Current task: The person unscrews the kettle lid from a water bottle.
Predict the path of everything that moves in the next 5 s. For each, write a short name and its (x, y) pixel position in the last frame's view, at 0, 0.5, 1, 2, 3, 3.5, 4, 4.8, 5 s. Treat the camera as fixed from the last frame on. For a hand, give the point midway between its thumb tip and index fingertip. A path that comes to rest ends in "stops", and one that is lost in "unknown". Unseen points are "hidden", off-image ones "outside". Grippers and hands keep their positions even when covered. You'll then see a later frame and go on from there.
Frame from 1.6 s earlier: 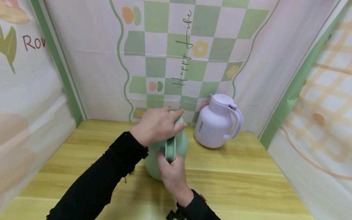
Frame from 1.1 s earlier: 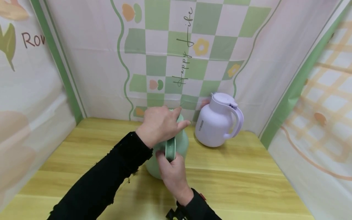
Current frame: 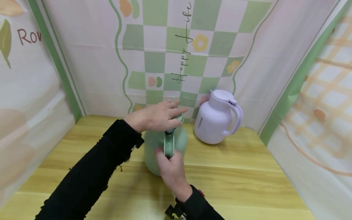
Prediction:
left hand: (192, 114) (191, 114) (190, 115) (191, 112) (194, 115) (195, 113) (192, 110) (184, 112) (179, 116)

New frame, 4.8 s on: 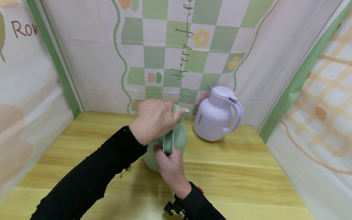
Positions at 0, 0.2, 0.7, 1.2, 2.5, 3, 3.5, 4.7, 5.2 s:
left hand: (184, 109) (179, 113) (186, 107) (193, 112) (187, 105) (183, 105) (177, 107) (168, 121) (168, 122)

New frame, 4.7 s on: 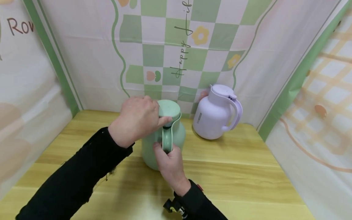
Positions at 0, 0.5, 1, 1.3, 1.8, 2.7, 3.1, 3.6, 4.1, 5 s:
green thermos kettle: (163, 139) (164, 139) (164, 139) (164, 139) (164, 139) (163, 139) (163, 138) (163, 138) (161, 135) (154, 124)
green and white kettle lid: (167, 110) (168, 110) (168, 110) (168, 110) (168, 109) (165, 97) (151, 92) (133, 98) (122, 111) (122, 121)
left hand: (166, 120) (167, 121) (190, 109) (189, 109) (189, 109) (182, 89) (162, 77) (135, 83) (124, 100) (122, 116)
right hand: (166, 151) (166, 151) (166, 151) (166, 151) (166, 151) (166, 152) (165, 152) (165, 152) (163, 148) (157, 134)

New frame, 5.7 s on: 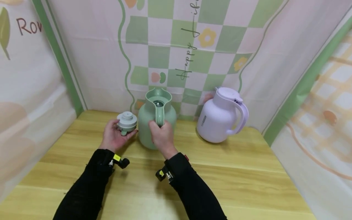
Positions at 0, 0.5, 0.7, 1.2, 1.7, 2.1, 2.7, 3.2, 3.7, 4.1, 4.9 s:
left hand: (130, 119) (132, 126) (132, 127) (133, 128) stops
right hand: (161, 127) (159, 125) (159, 124) (158, 124) (158, 124) (158, 123) (158, 123) (158, 123) (157, 122) stops

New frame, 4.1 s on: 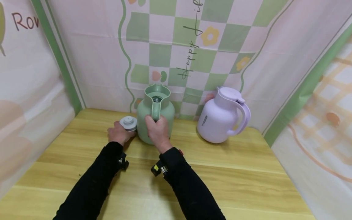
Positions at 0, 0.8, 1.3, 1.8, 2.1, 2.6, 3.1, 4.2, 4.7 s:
left hand: (134, 129) (134, 130) (133, 130) (134, 131) (137, 133) (163, 151) (185, 147) (196, 122) (197, 119)
right hand: (157, 121) (156, 121) (155, 121) (156, 119) (160, 123) (178, 139) (212, 141) (263, 128) (266, 119)

